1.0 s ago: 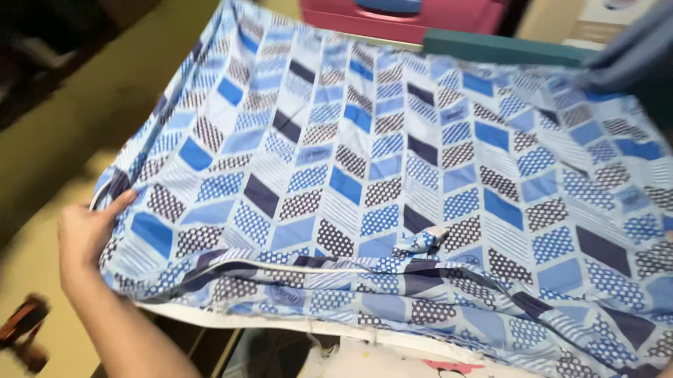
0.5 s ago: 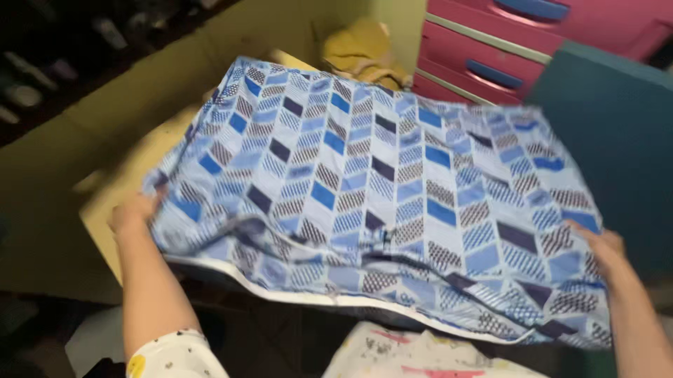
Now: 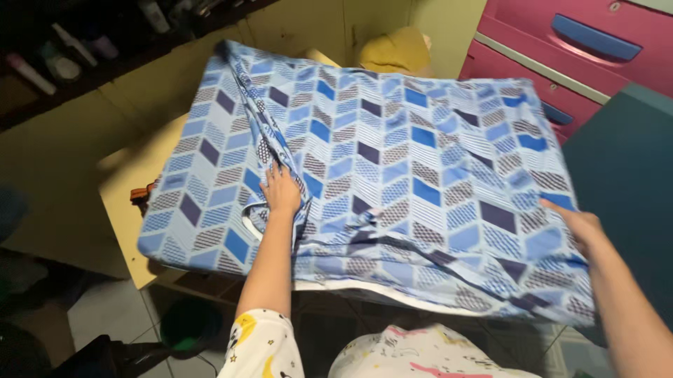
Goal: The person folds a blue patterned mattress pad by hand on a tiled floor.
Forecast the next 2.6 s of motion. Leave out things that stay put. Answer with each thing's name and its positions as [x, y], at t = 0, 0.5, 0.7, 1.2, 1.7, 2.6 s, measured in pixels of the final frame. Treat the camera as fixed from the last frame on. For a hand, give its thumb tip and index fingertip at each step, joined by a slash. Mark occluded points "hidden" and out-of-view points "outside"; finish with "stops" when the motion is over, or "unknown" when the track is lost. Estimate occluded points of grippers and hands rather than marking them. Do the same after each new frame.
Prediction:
blue patterned mattress pad: [379, 178] [356, 155] [347, 156] [343, 133] [350, 130] [329, 136]
left hand: [294, 182]/[282, 163] [292, 190]/[278, 178] [283, 191]/[271, 181] [187, 241]/[162, 229] [309, 221]/[294, 208] [307, 232]/[304, 220]
right hand: [546, 203]/[557, 218] [505, 122]/[533, 134] [488, 108]/[521, 115] [385, 139]/[390, 119] [360, 172]/[350, 145] [426, 192]/[422, 173]

